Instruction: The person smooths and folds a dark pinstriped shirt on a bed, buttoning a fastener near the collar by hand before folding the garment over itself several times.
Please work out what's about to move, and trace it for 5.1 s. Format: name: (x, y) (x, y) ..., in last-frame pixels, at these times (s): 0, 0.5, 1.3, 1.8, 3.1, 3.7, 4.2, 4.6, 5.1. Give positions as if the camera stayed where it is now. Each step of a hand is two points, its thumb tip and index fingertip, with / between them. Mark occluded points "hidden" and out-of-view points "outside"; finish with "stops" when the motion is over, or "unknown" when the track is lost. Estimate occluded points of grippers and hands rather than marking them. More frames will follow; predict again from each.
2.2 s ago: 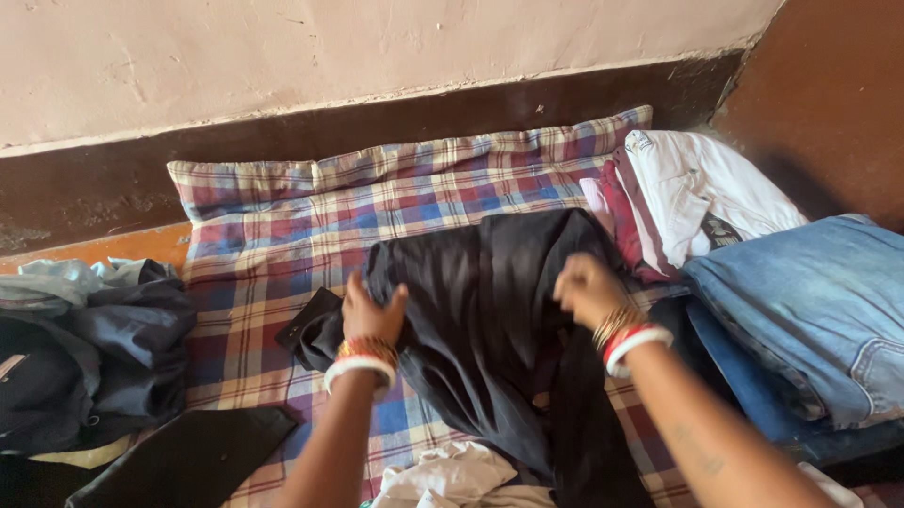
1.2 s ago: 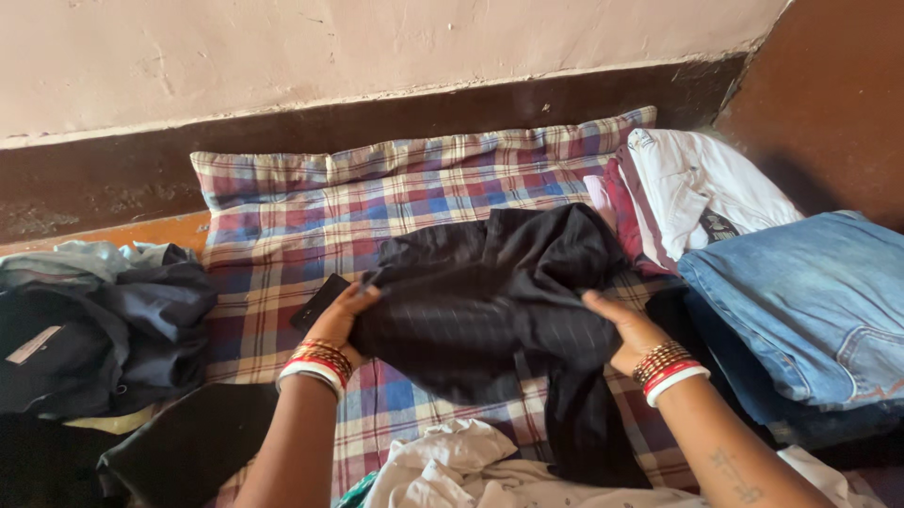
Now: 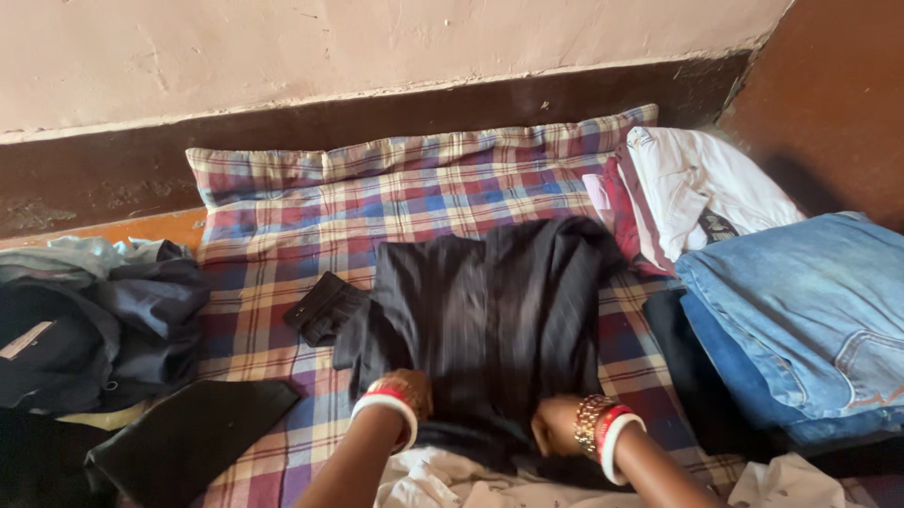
left hand: (426, 403)/(424, 395) (488, 355)/(480, 349) (490, 348)/(484, 349) (487, 357)/(487, 359) (490, 366)/(490, 367) (393, 353)/(364, 335) (392, 289)/(369, 270) (469, 337)/(469, 329) (481, 336)/(481, 331)
right hand: (543, 432)/(543, 432) (514, 367)/(506, 361) (512, 357)/(509, 360) (503, 357)/(503, 344) (500, 363)/(500, 361) (551, 348)/(565, 345) (548, 278)/(554, 266) (484, 348)/(503, 336) (488, 345)/(499, 335)

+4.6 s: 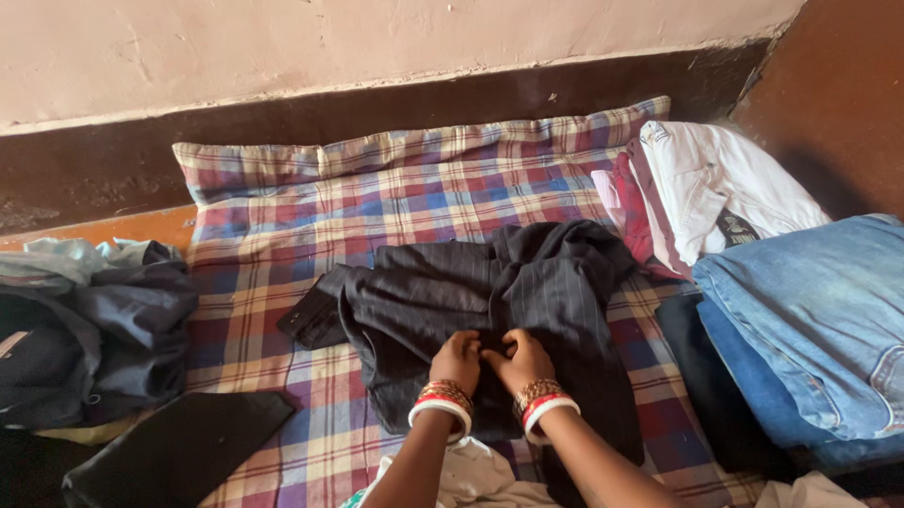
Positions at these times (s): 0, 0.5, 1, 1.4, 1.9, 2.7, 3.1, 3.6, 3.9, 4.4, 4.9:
left hand: (474, 342)/(473, 333) (486, 340)/(485, 334) (505, 355)/(496, 352) (501, 360)/(495, 355) (491, 359)/(489, 354) (488, 361)/(484, 355) (494, 366)/(484, 355) (488, 365)/(483, 363) (487, 364)/(483, 362) (490, 367)/(484, 364) (493, 371)/(487, 366)
right hand: (489, 354)/(509, 341) (493, 350)/(505, 340) (518, 349)/(517, 352) (526, 349)/(525, 346) (505, 366)/(505, 359) (497, 376)/(502, 366) (502, 373)/(505, 367) (506, 369)/(505, 363) (497, 374)/(500, 366) (501, 369)/(506, 367) (503, 367)/(502, 363)

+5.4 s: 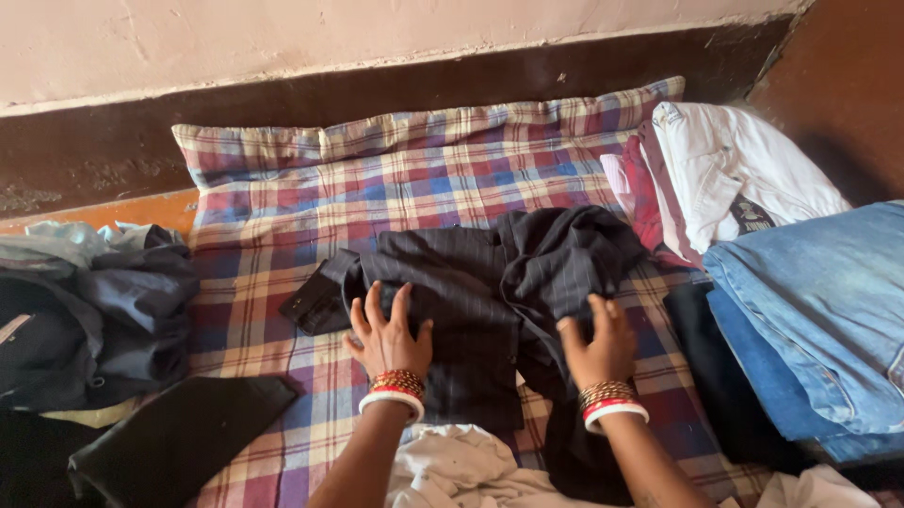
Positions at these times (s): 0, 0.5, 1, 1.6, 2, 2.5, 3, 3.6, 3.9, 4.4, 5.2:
dark pinstriped shirt: (492, 325) (495, 366) (495, 384) (508, 400) (504, 398) (515, 405) stops
left hand: (426, 327)/(410, 290) (387, 392)/(379, 389) (416, 362)/(426, 339) (505, 348)/(504, 338) (465, 296)/(449, 305) (508, 266)/(493, 248) (537, 353)/(539, 337) (528, 349)/(522, 340) (516, 341)/(505, 334) (531, 349)/(527, 340) (529, 347)/(529, 338)
right hand: (569, 321)/(593, 298) (616, 419)/(608, 419) (591, 382)/(571, 367) (544, 350)/(545, 336) (570, 315)/(562, 319) (582, 311)/(589, 290) (557, 351)/(550, 343) (551, 343)/(549, 332) (538, 355)/(541, 345) (543, 345)/(536, 345) (549, 349)/(540, 346)

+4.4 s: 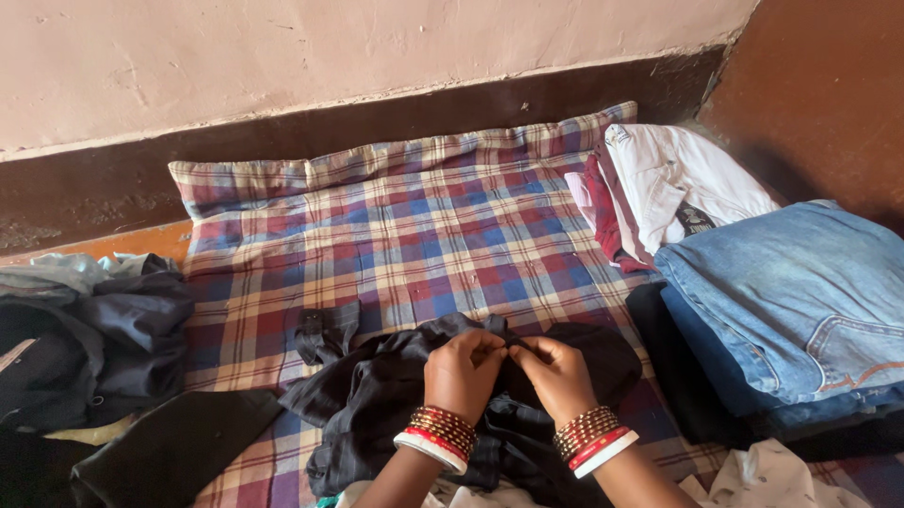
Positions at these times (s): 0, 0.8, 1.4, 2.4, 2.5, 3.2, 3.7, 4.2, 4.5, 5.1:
dark pinstriped shirt: (490, 412) (489, 410) (488, 410) (489, 413) (489, 414) (493, 417) (488, 412) (471, 377) (458, 372) (466, 390)
left hand: (499, 351)/(496, 343) (497, 348)/(497, 340) (496, 349)/(488, 343) (498, 355)/(486, 345) (499, 355)/(486, 345) (500, 365)/(499, 351) (512, 366)/(499, 331) (361, 310)/(348, 299) (430, 375)/(415, 350) (417, 375)/(401, 379)
right hand: (514, 349)/(509, 350) (520, 352)/(512, 351) (505, 361)/(509, 353) (507, 360)/(514, 356) (508, 359)/(515, 353) (521, 360)/(513, 371) (547, 355)/(522, 335) (547, 279)/(538, 241) (477, 393)/(472, 366) (504, 411)/(507, 406)

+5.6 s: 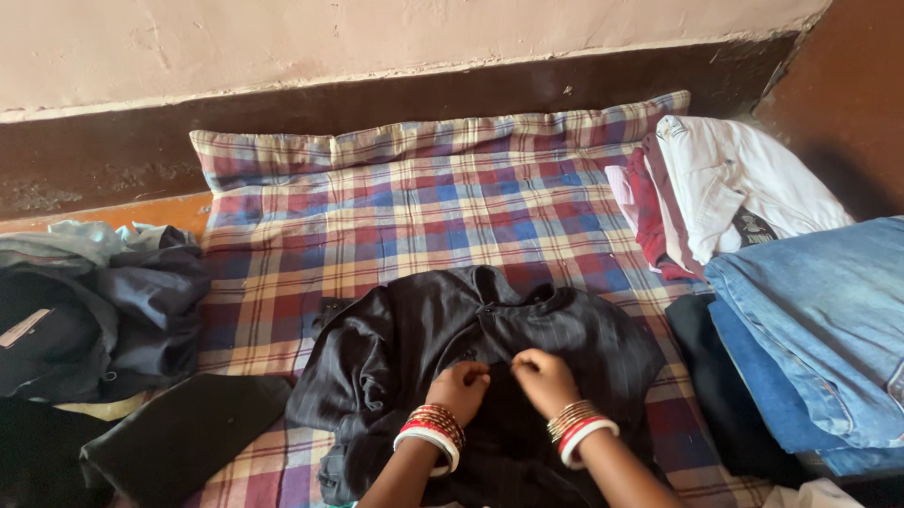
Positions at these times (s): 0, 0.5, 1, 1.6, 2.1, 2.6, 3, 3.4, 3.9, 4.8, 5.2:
dark pinstriped shirt: (492, 388) (494, 387) (495, 388) (490, 392) (486, 391) (487, 393) (492, 403) (503, 416) (508, 409) stops
left hand: (487, 375)/(484, 367) (495, 342)/(497, 347) (492, 350)/(490, 355) (498, 355)/(496, 359) (456, 329)/(455, 328) (473, 356)/(470, 354) (497, 358)/(491, 352) (513, 377)/(508, 370) (516, 377)/(513, 370) (508, 374)/(508, 375) (506, 377)/(500, 375)
right hand: (516, 365)/(514, 364) (519, 367)/(515, 367) (526, 354)/(522, 339) (501, 368)/(503, 349) (514, 353)/(517, 350) (512, 357)/(513, 356) (513, 361)/(516, 354) (527, 376)/(530, 368) (528, 379)/(530, 371) (521, 384)/(523, 380) (524, 376)/(517, 378)

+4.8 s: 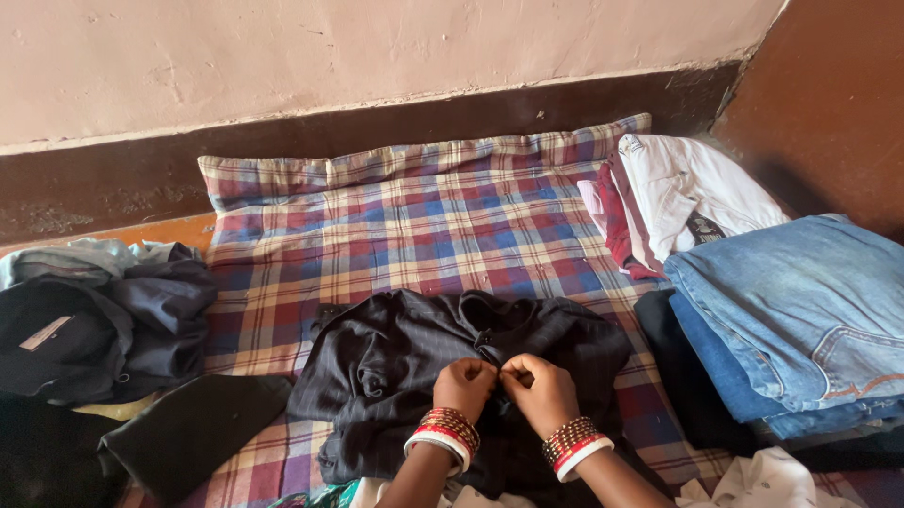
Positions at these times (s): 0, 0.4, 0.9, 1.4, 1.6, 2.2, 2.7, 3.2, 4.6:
dark pinstriped shirt: (492, 401) (492, 400) (471, 394) (469, 384) (471, 350) (475, 363) stops
left hand: (491, 368)/(492, 370) (491, 372)/(486, 372) (417, 323)/(403, 316) (366, 294)/(364, 304) (363, 257)/(347, 248) (469, 347)/(468, 341) (482, 340)/(481, 339) (487, 341)/(486, 344) (476, 350)/(477, 347)
right hand: (502, 374)/(505, 371) (507, 370)/(501, 372) (535, 317)/(532, 311) (552, 272)/(560, 284) (556, 228)/(561, 215) (517, 340)/(514, 341) (511, 345)/(507, 347) (512, 348)/(508, 347) (492, 348)/(505, 352)

